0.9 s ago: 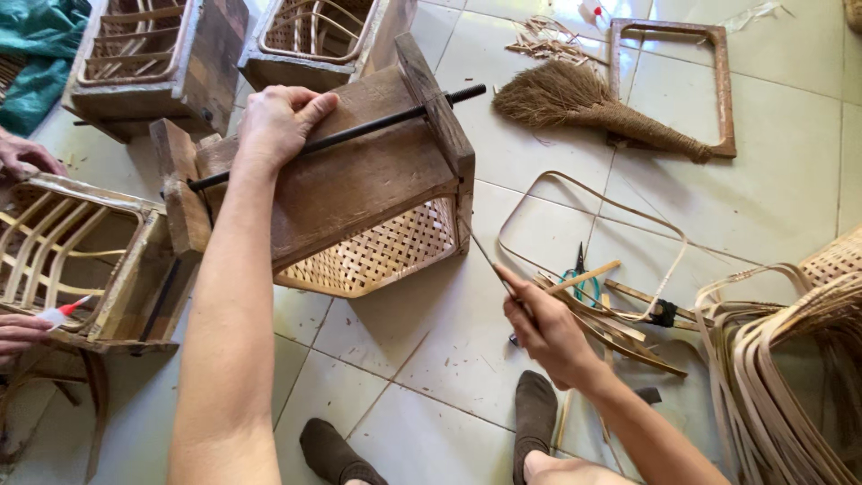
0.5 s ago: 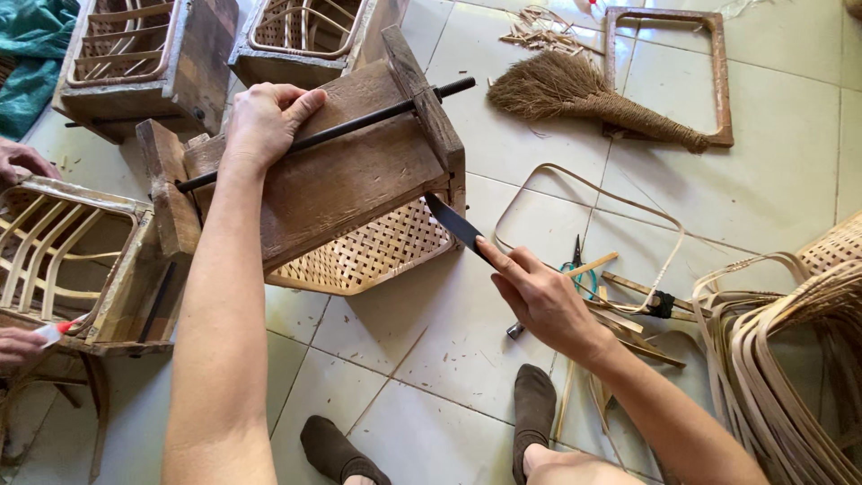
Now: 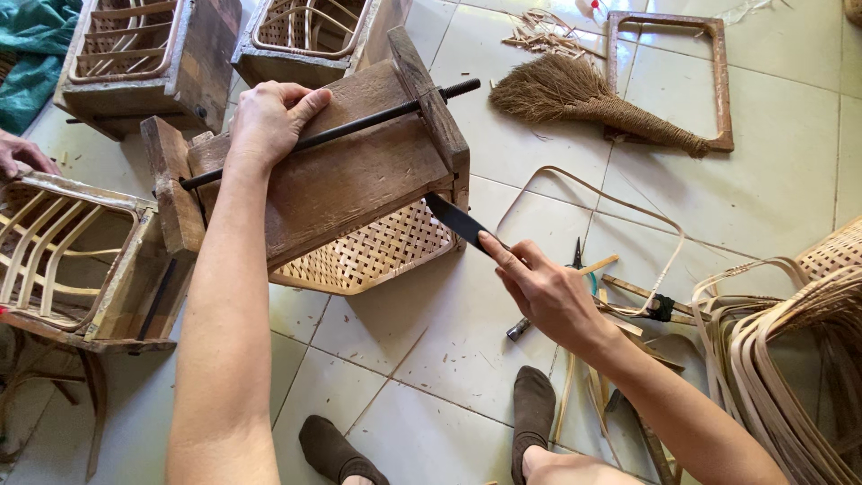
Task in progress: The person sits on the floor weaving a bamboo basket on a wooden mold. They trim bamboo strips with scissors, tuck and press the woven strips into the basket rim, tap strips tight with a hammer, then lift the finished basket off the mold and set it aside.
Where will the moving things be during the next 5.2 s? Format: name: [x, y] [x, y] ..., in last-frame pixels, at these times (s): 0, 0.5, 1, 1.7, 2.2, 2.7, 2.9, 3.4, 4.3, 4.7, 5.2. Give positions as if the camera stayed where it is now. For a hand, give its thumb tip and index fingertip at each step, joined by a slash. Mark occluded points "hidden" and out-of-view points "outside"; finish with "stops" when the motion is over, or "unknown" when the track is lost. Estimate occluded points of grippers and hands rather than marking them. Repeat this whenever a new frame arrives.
wooden basket mold with black rods: [323, 172] [323, 167] [323, 169] [327, 170] [329, 170] [331, 172] [329, 173] [337, 170] [340, 165] [340, 168] [344, 197]
knife with wooden handle: [488, 245] [495, 235] [517, 257] [498, 295] [498, 292] [489, 313] [471, 311] [448, 302] [479, 292] [482, 273] [574, 324]
left hand: [332, 96]/[314, 96] [329, 95]/[310, 96] [330, 95]/[311, 95] [329, 93]/[314, 94] [331, 90]/[313, 92] [329, 92]/[312, 97] [329, 93]/[305, 97] [330, 92]/[293, 101] [334, 84]/[317, 88] [336, 89]/[322, 96] [346, 119]/[328, 125]
right hand: [499, 273]/[485, 234] [511, 262]/[488, 224] [519, 270]/[497, 237] [494, 294]/[485, 270] [493, 293]/[485, 268] [480, 297]/[470, 292] [461, 291]/[452, 289] [436, 294]/[431, 281] [472, 284]/[446, 262] [477, 280]/[465, 257] [562, 321]/[564, 304]

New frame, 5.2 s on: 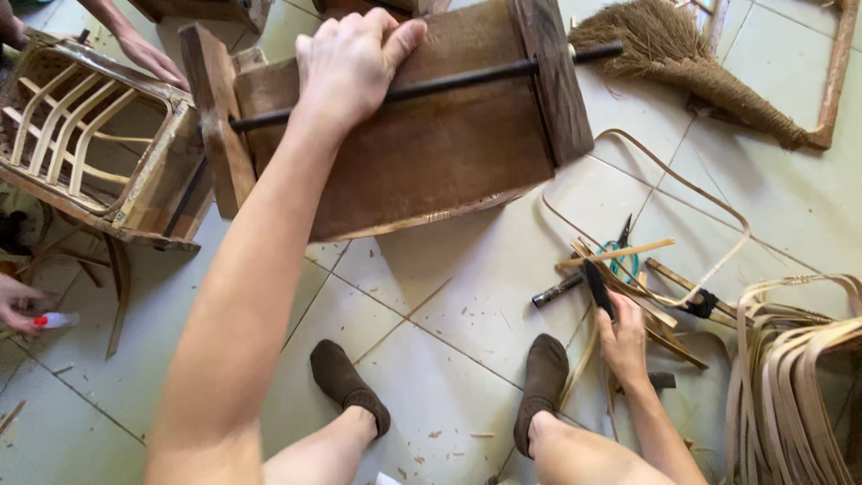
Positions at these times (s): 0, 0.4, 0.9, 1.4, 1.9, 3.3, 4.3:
wooden basket mold with black rods: [397, 128] [416, 262] [460, 273] [416, 238] [414, 239] [419, 218] [419, 218]
woven bamboo basket: [426, 175] [436, 162] [445, 252] [411, 231] [417, 239] [401, 195] [426, 192]
left hand: [420, 32]/[395, 38] [461, 230]/[428, 186] [506, 380]/[484, 337] [453, 354]/[450, 319] [375, 289]/[350, 239] [320, 272]/[289, 223] [326, 198]/[309, 176]
right hand: [596, 303]/[600, 285] [623, 306]/[540, 318] [566, 340]/[541, 341] [520, 330]/[506, 331] [504, 288]/[516, 246] [514, 229]/[530, 173] [544, 273]/[551, 225]

